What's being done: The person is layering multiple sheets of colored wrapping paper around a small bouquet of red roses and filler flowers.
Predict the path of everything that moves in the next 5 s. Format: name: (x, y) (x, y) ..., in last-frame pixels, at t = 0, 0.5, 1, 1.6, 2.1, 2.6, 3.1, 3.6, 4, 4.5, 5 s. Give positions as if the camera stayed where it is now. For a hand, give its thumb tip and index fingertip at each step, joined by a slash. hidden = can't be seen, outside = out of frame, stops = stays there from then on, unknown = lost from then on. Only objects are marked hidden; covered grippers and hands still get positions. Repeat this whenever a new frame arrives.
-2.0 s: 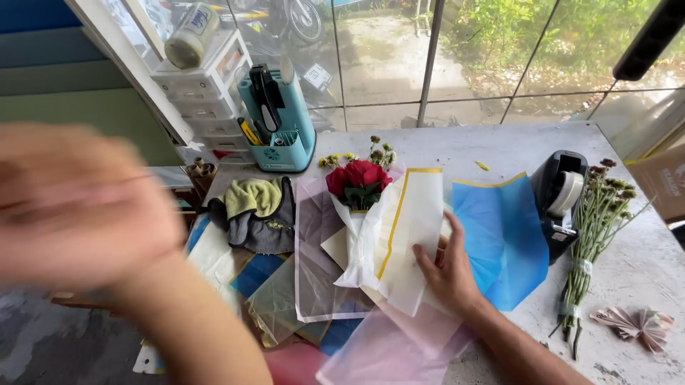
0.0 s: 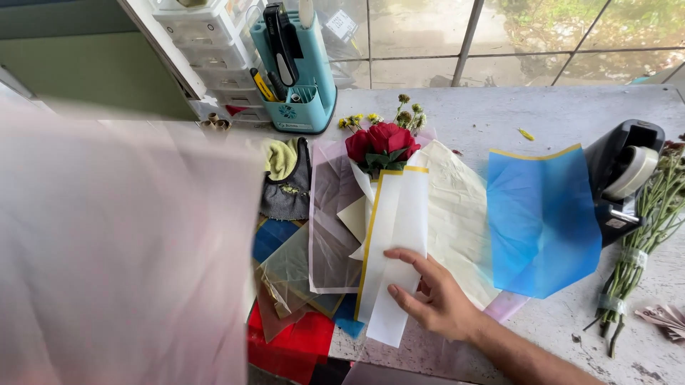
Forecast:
bouquet of red roses and filler flowers: (382, 160) (382, 160) (382, 160) (389, 171) (400, 163) (393, 151) (386, 152) (386, 159) (402, 163) (426, 174) (420, 173)
white wrapping sheet with yellow border: (394, 251) (445, 213) (450, 204) (458, 201) (459, 207) (473, 178) (457, 170) (454, 181) (467, 182) (490, 164) (494, 155)
translucent pink wrapping sheet: hidden (292, 196) (283, 216) stops
right hand: (392, 289)/(385, 256) (432, 245)/(438, 212) (440, 239)/(446, 201) (447, 237)/(452, 195) (438, 245)/(453, 192) (450, 209)/(494, 155) (451, 207)/(517, 161) (448, 206)/(457, 174) (441, 193)/(447, 192) (454, 194)/(453, 189) (468, 207)/(450, 185)

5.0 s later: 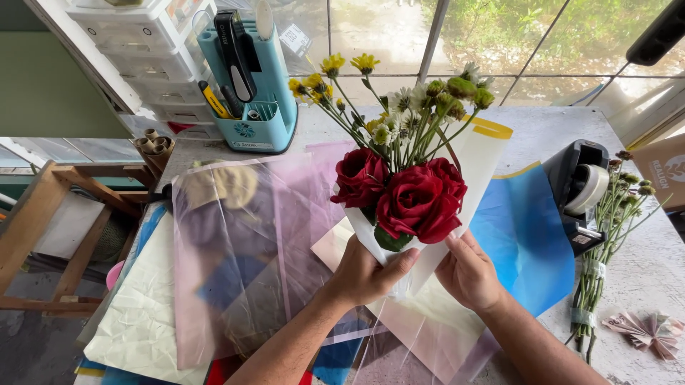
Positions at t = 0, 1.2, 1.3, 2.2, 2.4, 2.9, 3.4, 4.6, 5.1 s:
bouquet of red roses and filler flowers: (401, 198) (372, 190) (386, 194) (409, 195) (411, 195) (424, 194) (376, 198) (377, 204) (363, 188)
white wrapping sheet with yellow border: (473, 176) (468, 167) (462, 172) (489, 176) (486, 171) (496, 165) (449, 161) (455, 163) (431, 147)
left hand: (418, 252)/(415, 227) (398, 245)/(404, 234) (405, 239)/(410, 227) (412, 250)/(418, 248) (411, 247)/(409, 229) (415, 261)/(405, 245) (408, 267)/(407, 212) (396, 268)/(386, 213) (398, 250)/(396, 229)
right hand: (450, 231)/(430, 209) (439, 227)/(431, 198) (421, 239)/(414, 199) (415, 257)/(404, 234) (404, 267)/(399, 241) (416, 260)/(407, 231) (404, 267)/(411, 222) (404, 263)/(401, 256) (398, 271)/(398, 255)

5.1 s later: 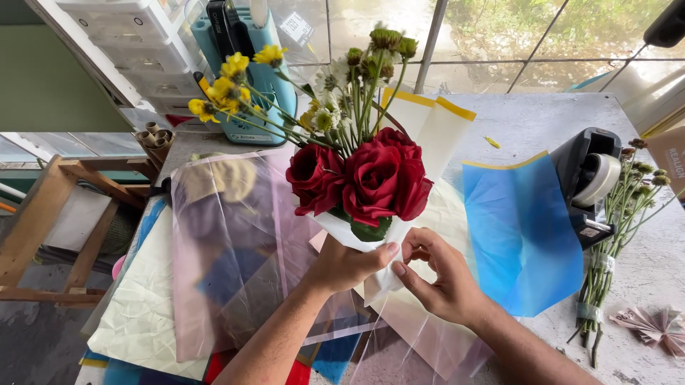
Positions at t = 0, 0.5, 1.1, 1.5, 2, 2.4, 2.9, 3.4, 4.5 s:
bouquet of red roses and filler flowers: (360, 182) (359, 178) (356, 177) (380, 192) (360, 181) (349, 174) (325, 164) (325, 162) (334, 171)
white wrapping sheet with yellow border: (430, 139) (430, 132) (430, 133) (463, 158) (446, 142) (429, 132) (395, 113) (391, 113) (412, 126)
left hand: (396, 246)/(394, 224) (392, 241)/(390, 224) (390, 243)/(394, 215) (399, 260)/(404, 241) (385, 247)/(392, 203) (381, 244)/(385, 205) (367, 224)/(365, 194) (364, 223)/(361, 184) (381, 234)/(387, 212)
right hand: (397, 266)/(397, 250) (393, 268)/(397, 236) (394, 270)/(395, 247) (417, 258)/(409, 239) (502, 200)/(491, 194) (595, 201)/(593, 219) (620, 206)/(623, 213) (584, 237)/(634, 217) (411, 251)/(401, 249)

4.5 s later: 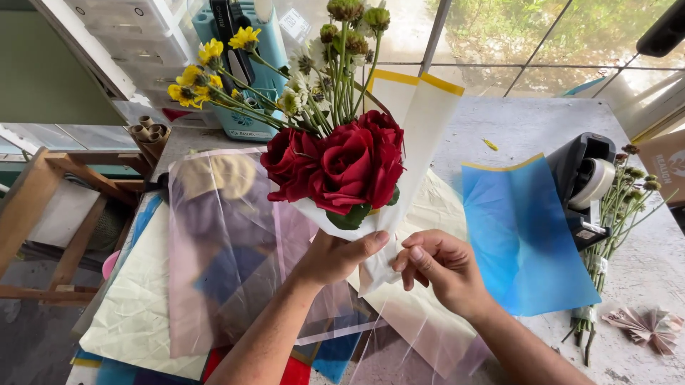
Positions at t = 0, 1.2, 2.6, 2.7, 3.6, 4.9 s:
bouquet of red roses and filler flowers: (340, 169) (342, 190) (264, 165) (261, 163) (284, 166) (306, 175)
white wrapping sheet with yellow border: (420, 126) (418, 122) (311, 96) (305, 90) (328, 99) (344, 114)
left hand: (386, 233)/(392, 211) (399, 244)/(394, 229) (351, 197)/(331, 160) (348, 196)/(331, 163) (367, 205)/(357, 173) (387, 225)/(393, 213)
right hand: (414, 250)/(404, 248) (398, 254)/(414, 268) (590, 229)/(633, 219) (583, 234)/(634, 220) (354, 261)/(390, 220) (397, 270)/(437, 240)

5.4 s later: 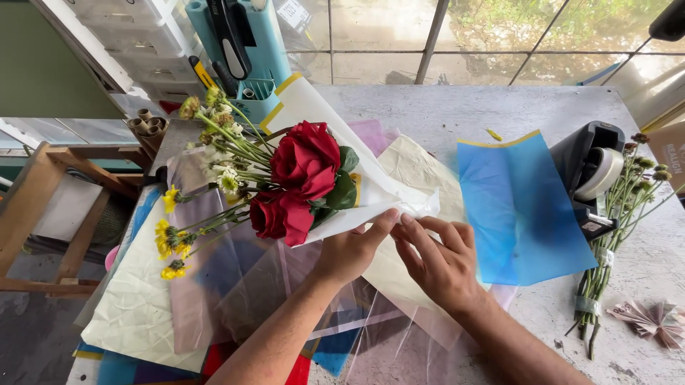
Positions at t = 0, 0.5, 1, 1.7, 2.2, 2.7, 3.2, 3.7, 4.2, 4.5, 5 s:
bouquet of red roses and filler flowers: (303, 184) (300, 186) (328, 188) (368, 173) (446, 199) (452, 203) (444, 197) (447, 198) (369, 175) (440, 200) (401, 205)
white wrapping sheet with yellow border: (326, 120) (330, 117) (368, 113) (457, 118) (538, 194) (541, 197) (524, 180) (531, 190) (468, 124) (539, 178) (444, 202)
left hand: (402, 209)/(402, 199) (406, 222)/(408, 201) (409, 251)/(417, 229) (409, 245)/(421, 205) (422, 282)/(428, 250) (407, 270)/(417, 230) (399, 257)/(406, 224) (394, 260)/(400, 224) (396, 240)/(409, 206) (413, 263)/(424, 215) (387, 231)/(369, 186)
right hand: (401, 231)/(403, 214) (407, 227)/(438, 211) (405, 253)/(424, 196) (381, 273)/(402, 215) (501, 229)/(488, 201) (538, 208)/(519, 170) (549, 194)/(553, 177) (567, 204)/(571, 195) (401, 268)/(410, 207) (397, 274)/(394, 235) (396, 272)/(397, 232)

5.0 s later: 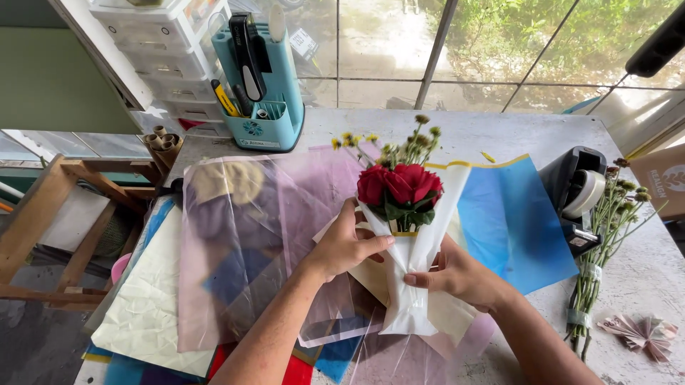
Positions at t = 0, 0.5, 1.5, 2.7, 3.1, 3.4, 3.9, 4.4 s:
white wrapping sheet with yellow border: (441, 214) (427, 219) stops
translucent pink wrapping sheet: (417, 351) (417, 351) (417, 351) (417, 351) (417, 351) (407, 355) (383, 363) (370, 216)
left hand: (389, 241)/(372, 200) (380, 243)/(352, 202) (337, 219)/(315, 198) (327, 224)/(315, 208) (328, 223)/(319, 208) (329, 223)/(319, 207) (333, 219)/(324, 203) (342, 191)/(367, 190)
right hand: (397, 278)/(398, 242) (421, 250)/(444, 228) (400, 286)/(398, 244) (407, 266)/(448, 206) outside unknown

